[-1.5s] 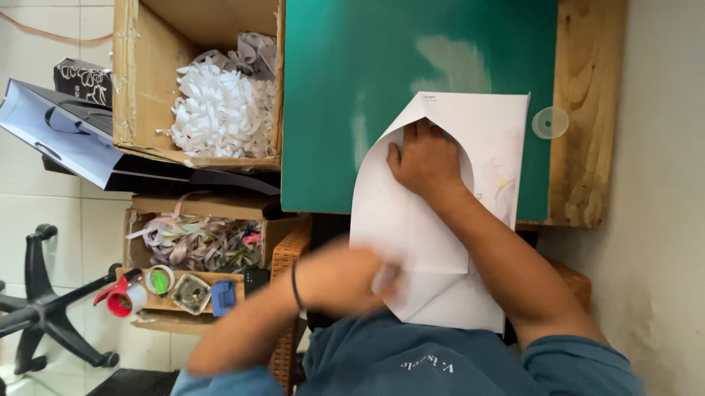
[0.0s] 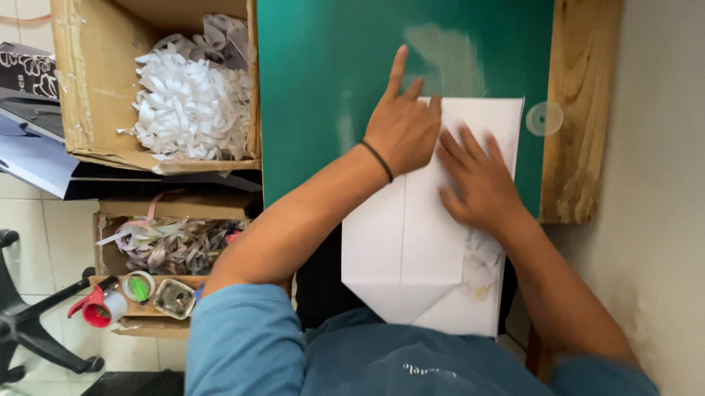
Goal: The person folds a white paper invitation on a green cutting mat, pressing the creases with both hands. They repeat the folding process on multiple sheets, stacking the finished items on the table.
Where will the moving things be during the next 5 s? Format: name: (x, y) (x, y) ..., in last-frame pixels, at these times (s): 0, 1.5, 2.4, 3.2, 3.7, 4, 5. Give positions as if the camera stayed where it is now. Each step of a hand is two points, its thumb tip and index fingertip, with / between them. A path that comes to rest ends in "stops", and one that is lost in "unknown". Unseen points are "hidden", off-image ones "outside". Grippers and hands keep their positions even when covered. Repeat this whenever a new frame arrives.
white floral wedding paper bag: (430, 215) (413, 139) (409, 125) (421, 101) (422, 100) (421, 92) (421, 100)
left hand: (428, 121)/(423, 100) (383, 158)/(321, 107) (377, 155)/(309, 114) (355, 171)/(325, 177) (356, 170)/(333, 168) (375, 167)/(354, 130) (332, 173)/(303, 120)
right hand: (440, 192)/(437, 142) (334, 26)/outside (445, 235)/(447, 198) (477, 177)/(498, 186) (476, 173)/(493, 149) (465, 170)/(477, 148) (529, 170)/(528, 159)

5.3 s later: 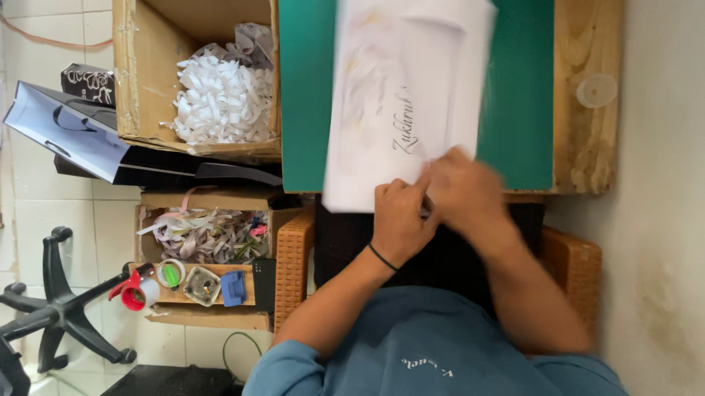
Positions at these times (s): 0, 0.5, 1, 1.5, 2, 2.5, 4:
white floral wedding paper bag: (408, 101) (424, 166) (420, 173) (420, 170) (422, 160) (431, 160) (461, 88)
left hand: (437, 193)/(426, 185) (354, 167)/(346, 157) (360, 156)/(333, 162) (356, 157)/(355, 138) (377, 145)/(295, 113) (366, 123)/(361, 87) (430, 139)/(403, 62)
right hand: (433, 170)/(436, 168) (498, 163)/(502, 157) (476, 152)/(499, 162) (481, 146)/(486, 142) (458, 140)/(516, 107) (576, 100)/(586, 85) (450, 199)/(444, 181)

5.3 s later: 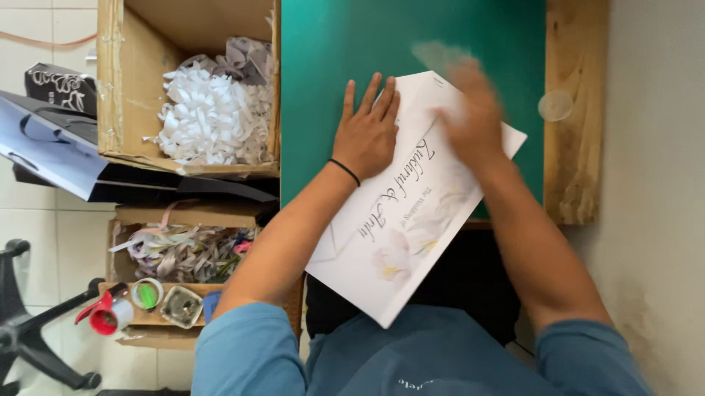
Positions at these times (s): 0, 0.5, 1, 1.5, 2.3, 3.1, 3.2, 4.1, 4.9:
white floral wedding paper bag: (405, 196) (391, 204) (394, 205) (371, 200) (368, 201) (400, 140) (400, 86) (415, 194) (421, 202)
small clear round plastic lid: (555, 106) (555, 106) (555, 106) (551, 103) (473, 188) (552, 155) (556, 152) stops
left hand: (394, 128)/(394, 91) (388, 132)/(388, 80) (391, 127)/(395, 93) (399, 111)/(404, 87) (392, 118)/(413, 98) (353, 46)/(350, 44) (309, 86)/(293, 78) (381, 109)/(382, 75) (414, 178)/(410, 116)
right hand: (436, 111)/(451, 73) (403, 157)/(403, 101) (411, 175)/(415, 124) (542, 127)/(543, 103) (467, 209)/(458, 191) (538, 166)/(545, 151) (532, 162)/(537, 148) (410, 134)/(417, 91) (414, 144)/(419, 93)

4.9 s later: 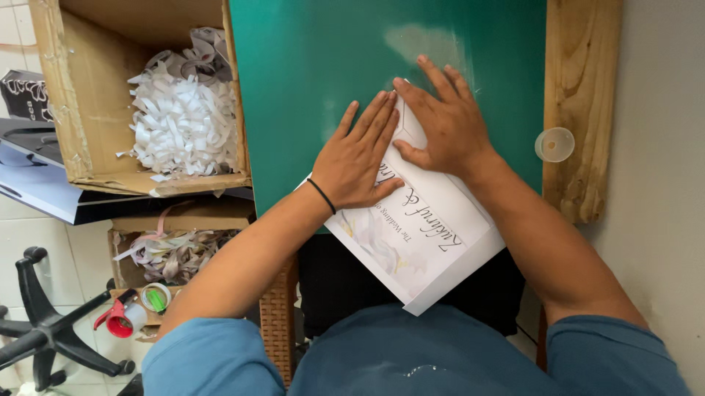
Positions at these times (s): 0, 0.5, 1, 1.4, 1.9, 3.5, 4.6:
white floral wedding paper bag: (410, 204) (404, 198) (339, 121) (341, 127) (343, 125) hidden hidden
small clear round plastic lid: (554, 144) (554, 144) (552, 130) (497, 135) (426, 142) (491, 103) (452, 131)
left hand: (402, 177)/(392, 109) (361, 203)/(305, 180) (426, 144)/(408, 94) (413, 153)/(412, 108) (409, 147)/(396, 99) outside (419, 156)/(426, 128)
right hand: (400, 139)/(400, 82) (409, 124)/(414, 75) (541, 143)/(549, 116) (426, 139)/(418, 127) (417, 161)/(407, 144) (477, 117)/(478, 98) (451, 144)/(456, 129)

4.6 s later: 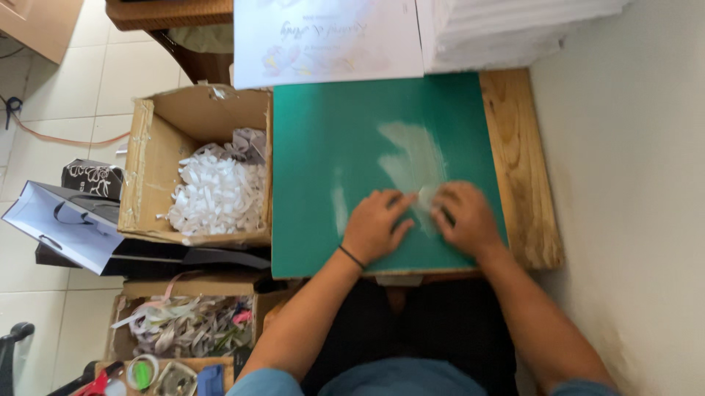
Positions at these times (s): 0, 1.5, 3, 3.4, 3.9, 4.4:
right hand: (432, 214)/(435, 202) (424, 222)/(429, 219) stops

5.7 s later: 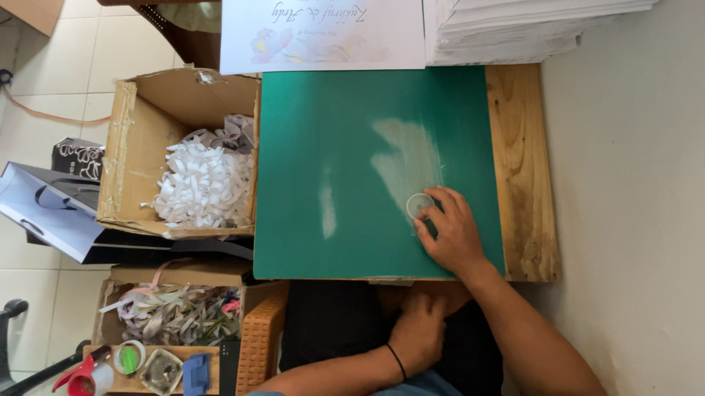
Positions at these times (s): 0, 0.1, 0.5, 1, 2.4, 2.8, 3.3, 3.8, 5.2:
small clear round plastic lid: (421, 207) (420, 206) (421, 204) (421, 203) (423, 206) (422, 208) (406, 225) stops
left hand: (444, 328)/(443, 299) (458, 352)/(467, 324) (465, 369)/(484, 339) (430, 359)/(438, 317) (376, 198)/(377, 183) (375, 198)/(375, 184) (408, 238)/(403, 217) (398, 230)/(398, 209) (409, 238)/(381, 180)
right hand: (418, 223)/(423, 217) (418, 222)/(423, 216) (418, 220)/(423, 215) (418, 218)/(423, 212) (418, 222)/(423, 213) (419, 226)/(423, 217) (406, 244)/(414, 231) (410, 236)/(418, 204) (405, 239)/(432, 183)

